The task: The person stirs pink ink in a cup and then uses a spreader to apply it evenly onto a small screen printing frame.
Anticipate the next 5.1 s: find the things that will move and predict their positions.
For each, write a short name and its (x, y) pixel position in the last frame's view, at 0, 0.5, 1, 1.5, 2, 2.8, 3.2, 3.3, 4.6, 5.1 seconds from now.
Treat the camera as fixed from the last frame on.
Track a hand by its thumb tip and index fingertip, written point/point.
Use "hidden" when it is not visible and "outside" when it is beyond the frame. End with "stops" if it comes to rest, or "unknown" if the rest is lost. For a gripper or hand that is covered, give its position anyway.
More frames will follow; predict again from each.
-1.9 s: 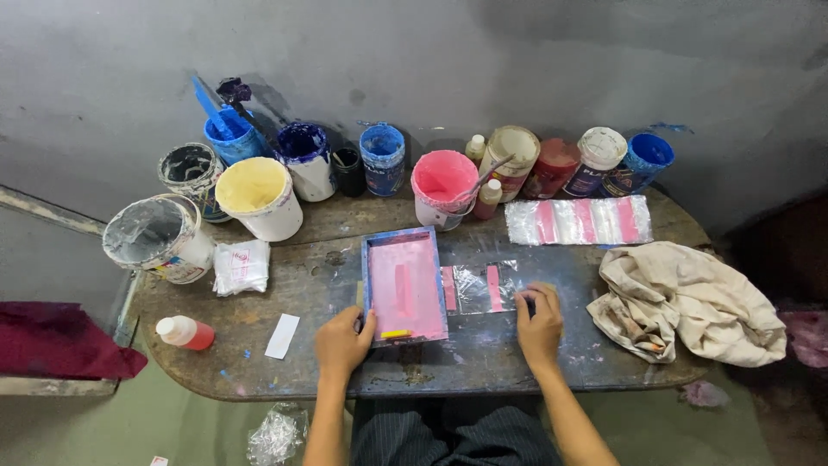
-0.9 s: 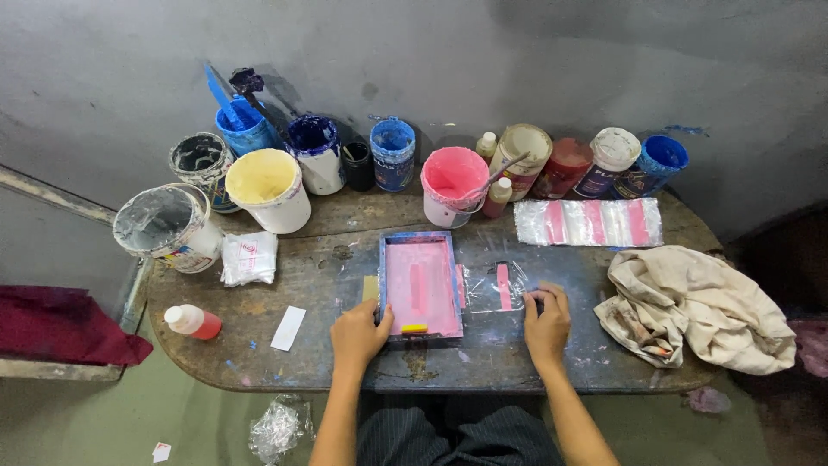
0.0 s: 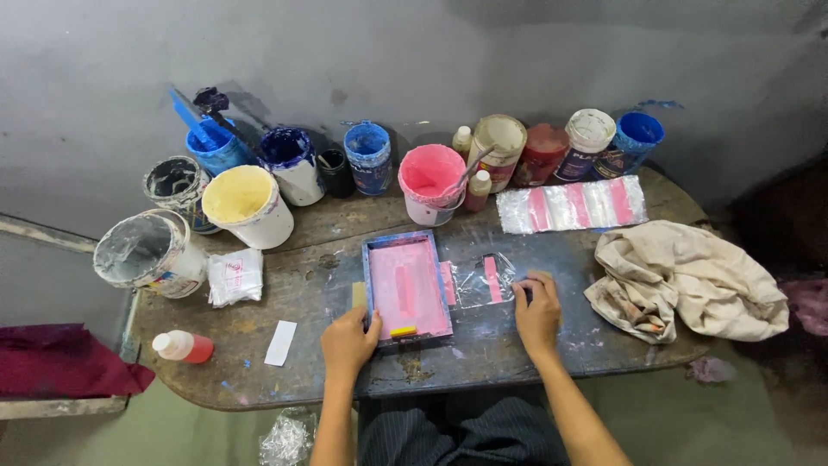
small yellow spreader: (402, 331) (404, 331) (400, 326) (400, 302) (390, 285) (388, 270) (394, 252) (401, 247) (404, 310) (405, 285)
left hand: (378, 315)/(366, 327) (395, 334)/(365, 304) (415, 349)/(369, 287) stops
right hand: (513, 285)/(520, 287) (491, 290)/(489, 280) (401, 332)/(395, 329) (404, 309)/(398, 307) (398, 296)/(392, 290) (388, 276)/(396, 279) (393, 260)/(402, 260) (399, 253)/(408, 254) (414, 315)/(409, 312) (412, 289)/(410, 288)

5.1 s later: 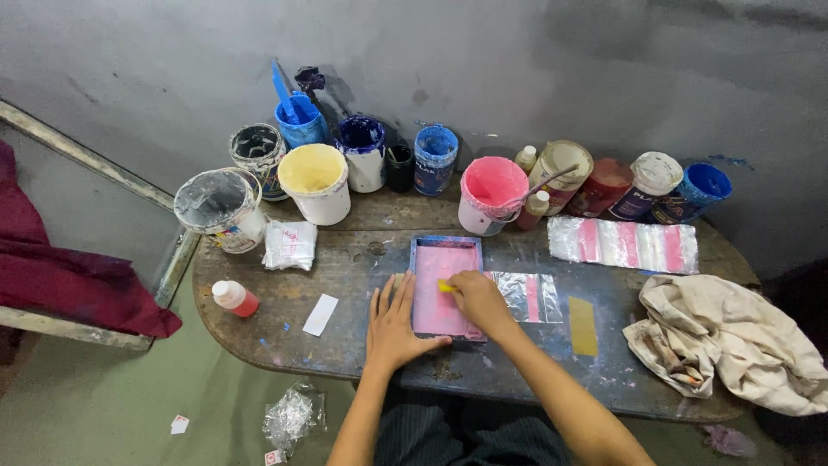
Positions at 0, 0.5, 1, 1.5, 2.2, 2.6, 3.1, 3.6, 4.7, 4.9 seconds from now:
blue screen printing frame with pink mesh: (448, 287) (446, 286) (448, 288) (448, 287) (448, 285) (449, 288) (446, 287) (446, 285) (439, 279) (415, 282)
small yellow spreader: (445, 286) (442, 327) (443, 331) (443, 331) (438, 334) (441, 333) (439, 332) (435, 331) (427, 326) (407, 329)
left hand: (449, 345)/(415, 279) (441, 344)/(415, 279) (413, 305)/(398, 303) (418, 311)/(401, 319) (413, 310)/(403, 315) (412, 311)/(403, 316) (411, 310)/(402, 316) (411, 310)/(401, 315) (404, 307)/(397, 314) (381, 310)/(375, 316)
right hand: (451, 291)/(450, 289) (448, 335)/(443, 329) (517, 313)/(516, 306) (544, 321)/(546, 307) stops

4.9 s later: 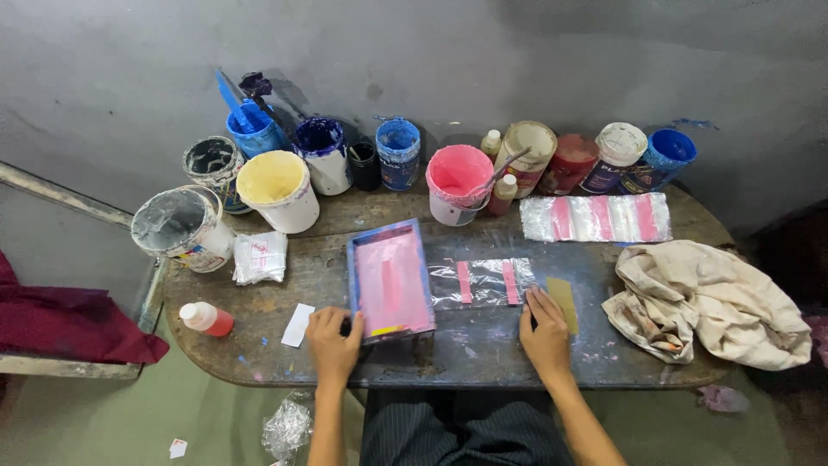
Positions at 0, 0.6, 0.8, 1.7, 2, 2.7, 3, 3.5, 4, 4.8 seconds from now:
blue screen printing frame with pink mesh: (391, 281) (405, 291) (423, 289) stops
small yellow spreader: (386, 330) (402, 339) (419, 336) (426, 328) (426, 328) (426, 328) (422, 327) (425, 250) (421, 311) (424, 282)
left hand: (358, 314)/(354, 320) (371, 320)/(363, 325) (388, 316)/(379, 318) (394, 309)/(385, 314) (395, 309)/(386, 313) (427, 350)/(388, 289) (429, 349)/(392, 290) (427, 343)/(392, 290) stops
right hand: (526, 309)/(526, 291) (527, 309)/(530, 290) (527, 309)/(530, 289) (527, 309)/(529, 290) (527, 309)/(529, 290) (477, 316)/(477, 296) (422, 334)/(420, 327) (425, 253)/(423, 250) (430, 322)/(425, 318) (420, 287)/(428, 289)

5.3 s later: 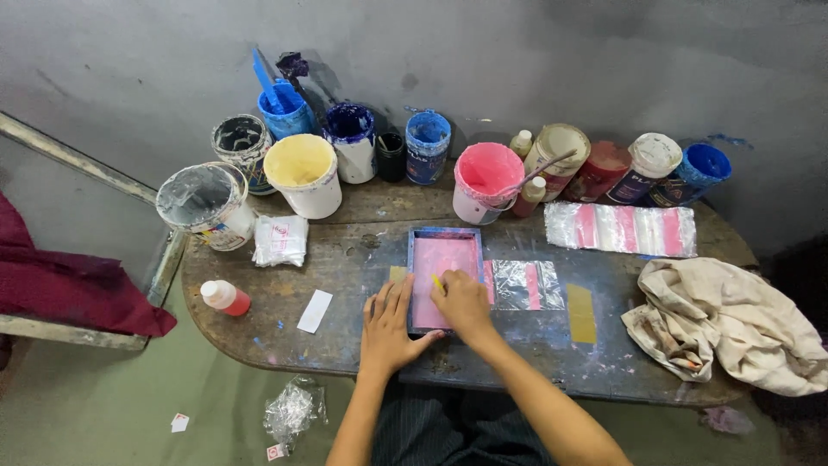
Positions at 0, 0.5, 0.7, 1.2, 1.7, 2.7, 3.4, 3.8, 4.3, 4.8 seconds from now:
small yellow spreader: (437, 281) (450, 244) (446, 253) (440, 305) (436, 237) (422, 310) (436, 291) (441, 279) (448, 259) (452, 307)
right hand: (432, 287)/(444, 290) (449, 248)/(450, 246) (449, 256)/(443, 257) (448, 311)/(437, 308) (440, 241)/(438, 239) (429, 311)/(423, 308) (451, 294)/(436, 294) (447, 288)/(441, 285) (454, 263)/(445, 261) (456, 314)/(451, 308)

